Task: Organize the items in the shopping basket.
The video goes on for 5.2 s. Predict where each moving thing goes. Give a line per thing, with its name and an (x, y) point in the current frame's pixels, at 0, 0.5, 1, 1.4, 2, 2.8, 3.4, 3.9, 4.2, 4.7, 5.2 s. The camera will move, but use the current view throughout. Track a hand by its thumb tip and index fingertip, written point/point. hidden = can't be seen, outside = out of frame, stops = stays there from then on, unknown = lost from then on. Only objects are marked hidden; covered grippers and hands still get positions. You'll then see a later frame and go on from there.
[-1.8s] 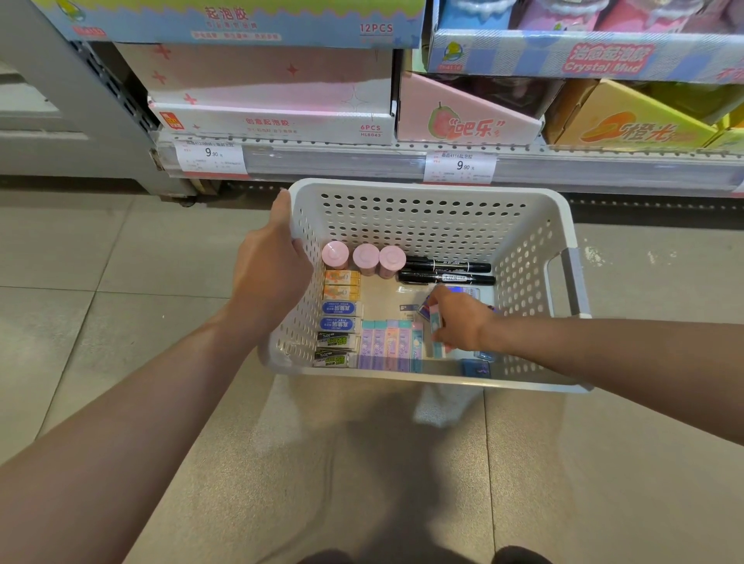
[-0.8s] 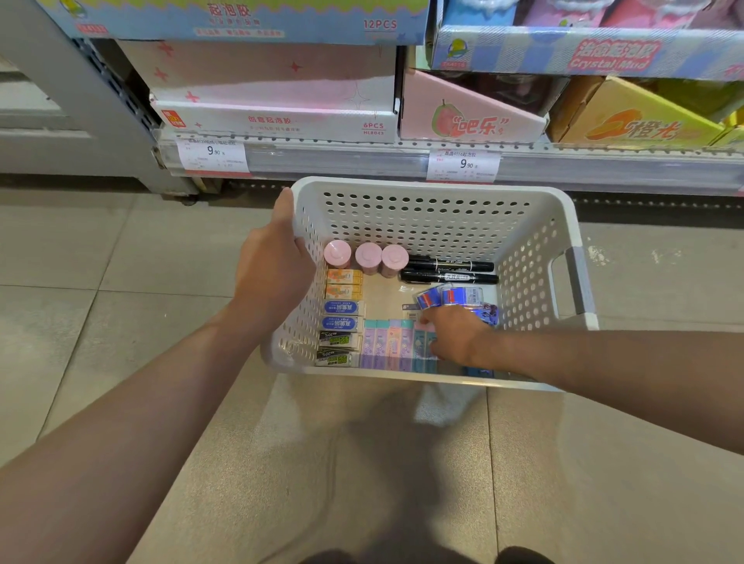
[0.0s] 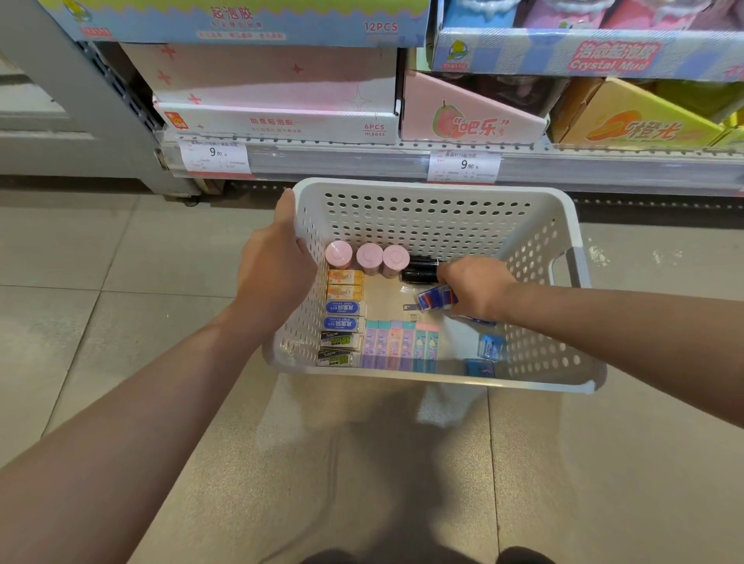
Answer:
dark blue boxed sharpener: (457, 283) (452, 276) (455, 333) (451, 351) (451, 354) (451, 354) (451, 354) (471, 358) (465, 354) (453, 354) (451, 356)
small light blue sharpener: (479, 367) (479, 367) (479, 367) (479, 367) (448, 341) (410, 309) (405, 303) stops
right hand: (447, 300)/(447, 284) (448, 293)/(456, 288) (455, 319)/(453, 311) (452, 343)/(449, 337) (488, 358)/(475, 342) (416, 310)/(420, 301) (429, 347)/(454, 333) (466, 349)/(462, 343) (463, 345)/(457, 335) (458, 339)/(453, 326) (449, 339)/(452, 324)

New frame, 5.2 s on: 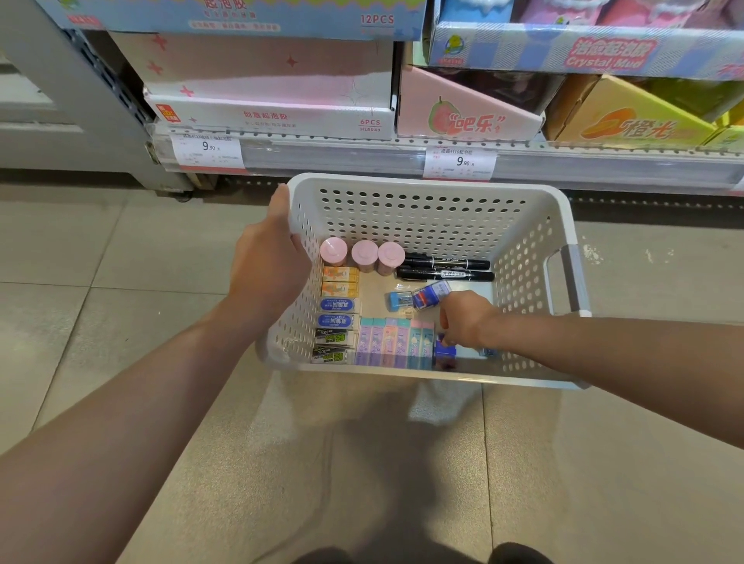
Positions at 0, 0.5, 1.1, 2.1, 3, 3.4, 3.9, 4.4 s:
dark blue boxed sharpener: (431, 294) (426, 298) (435, 293) (469, 344) (467, 353) stops
small light blue sharpener: (487, 344) (487, 344) (487, 344) (487, 344) hidden hidden (437, 302) (433, 304)
right hand: (443, 337)/(447, 321) (432, 302)/(421, 284) (427, 278)/(416, 280) (472, 338)/(457, 322) (485, 342)/(470, 305) (478, 342)/(463, 307) (448, 316)/(441, 294) (459, 315)/(466, 308)

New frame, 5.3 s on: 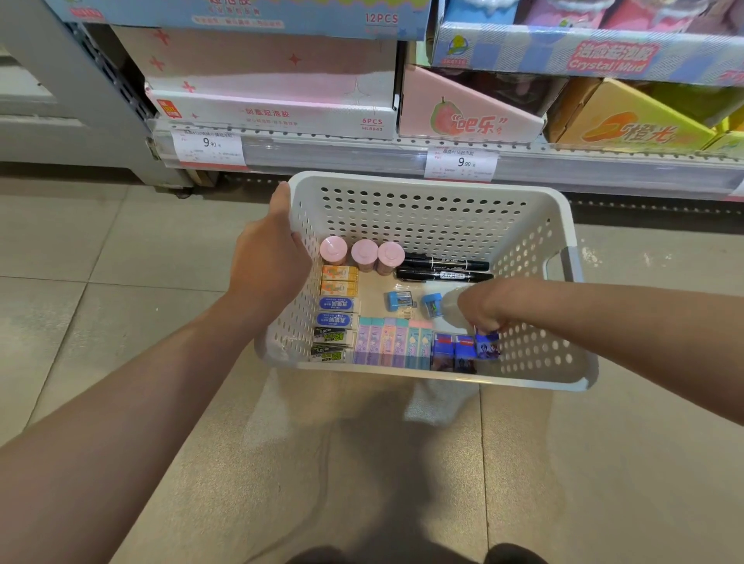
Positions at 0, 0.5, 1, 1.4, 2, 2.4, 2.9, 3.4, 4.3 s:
small light blue sharpener: (400, 300) (400, 300) (400, 300) (400, 300) (400, 300) (396, 303) (438, 269) (463, 293) (461, 299)
small light blue sharpener: (432, 305) (432, 305) (435, 309) (432, 288) (439, 298) (440, 293) (442, 286) stops
right hand: (491, 326)/(497, 327) (478, 346)/(473, 324) (419, 300)/(440, 298) (428, 294)/(431, 290) (442, 300)/(434, 282) (403, 296)/(394, 292) (438, 282)/(431, 268) (473, 287)/(465, 282) (466, 288)/(460, 269)

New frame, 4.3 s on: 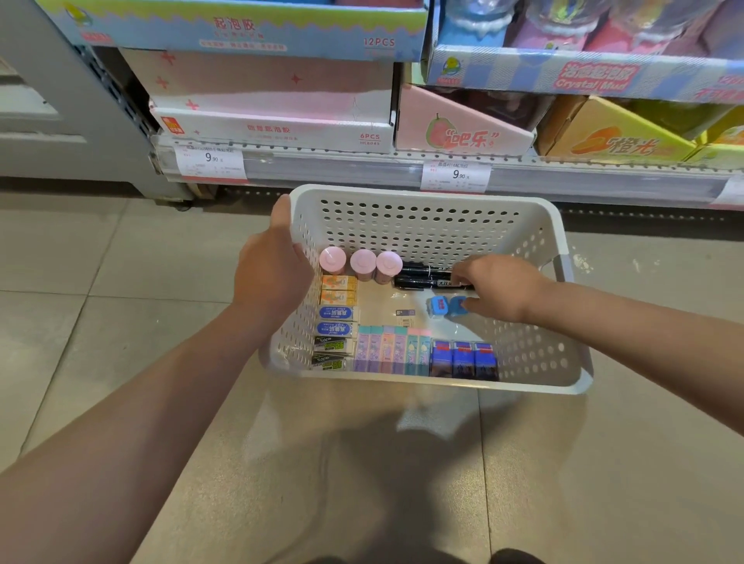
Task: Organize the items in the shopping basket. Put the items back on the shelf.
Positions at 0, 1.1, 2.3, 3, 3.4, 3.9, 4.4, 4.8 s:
small light blue sharpener: (458, 306) outside stops
left hand: (291, 239)/(283, 187) (278, 304)/(305, 278) unknown
right hand: (463, 296)/(456, 277) (553, 298)/(561, 222) unknown

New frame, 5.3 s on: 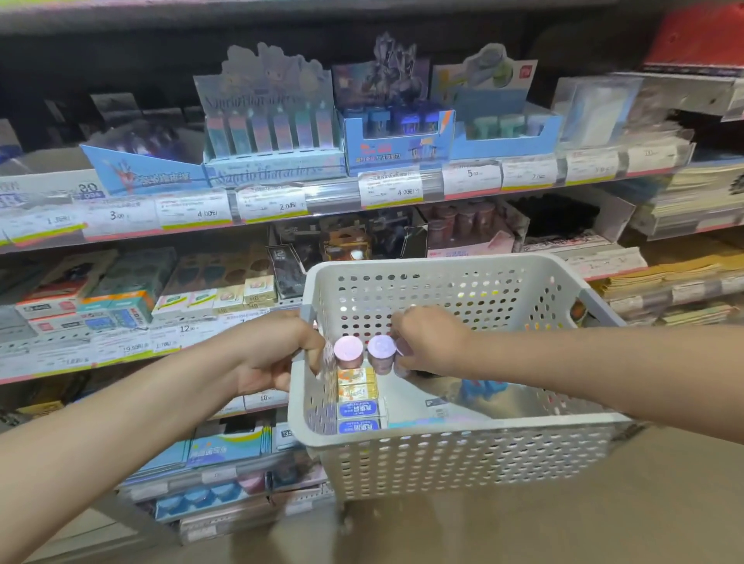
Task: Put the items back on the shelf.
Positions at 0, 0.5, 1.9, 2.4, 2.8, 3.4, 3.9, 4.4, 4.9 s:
white perforated basket: (453, 378) (506, 345) (543, 324) (546, 319) (550, 320) (572, 322) (581, 322) (566, 323) (557, 324)
lilac cup-shaped sharpener: (402, 350) (416, 341) (449, 227) (453, 227) (461, 225) stops
lilac cup-shaped sharpener: (381, 352) (381, 352) (381, 352) (381, 352) (381, 352) (413, 354) (428, 352) (455, 232) (462, 224)
left hand: (317, 369)/(331, 352) (379, 354)/(382, 340) (448, 340)/(448, 325) (444, 333)/(443, 321) (448, 334)/(447, 319) (472, 337)/(467, 324) (482, 338)/(474, 325) (464, 338)/(462, 323) (455, 336)/(453, 326)
right hand: (406, 356)/(406, 341) (444, 335)/(443, 310) (466, 229)/(466, 229) (458, 227)/(450, 228) (476, 227)/(457, 223) (492, 327)/(482, 315) (490, 332)/(476, 313) (510, 226)/(511, 208) (494, 224)/(490, 222)

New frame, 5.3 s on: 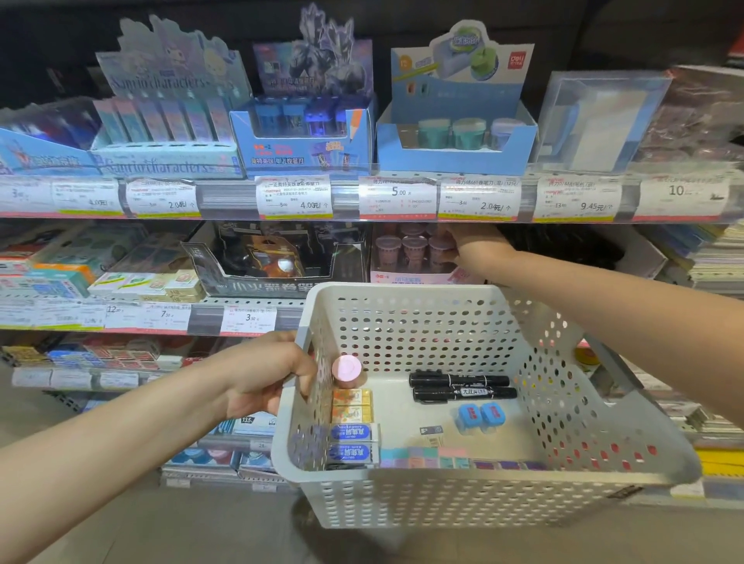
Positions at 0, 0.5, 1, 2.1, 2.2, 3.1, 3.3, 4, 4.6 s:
white perforated basket: (453, 404) (461, 403) (483, 407) (482, 407) (479, 406) (488, 414) (491, 413) (487, 410) (504, 413)
small light blue sharpener: (470, 416) (470, 416) (470, 416) (470, 416) (470, 416) (470, 416) (470, 416) (470, 416) (503, 422)
pink cup-shaped sharpener: (348, 370) (348, 370) (365, 375) (428, 281) (448, 262) (474, 247) stops
left hand: (302, 393)/(333, 374) (306, 387)/(335, 371) (331, 395)/(356, 372) (330, 391)/(356, 376) (322, 388)/(353, 374) (336, 405)/(366, 379) (338, 406)/(368, 379) (335, 397)/(363, 376) (349, 402)/(373, 382)
right hand: (441, 265)/(444, 270) (437, 253)/(436, 244) (374, 372)/(355, 361) (430, 289)/(432, 262) (453, 268)/(458, 242) (482, 250)/(490, 256) (478, 249)/(465, 244) (484, 250)/(473, 240) (506, 429)/(498, 396)

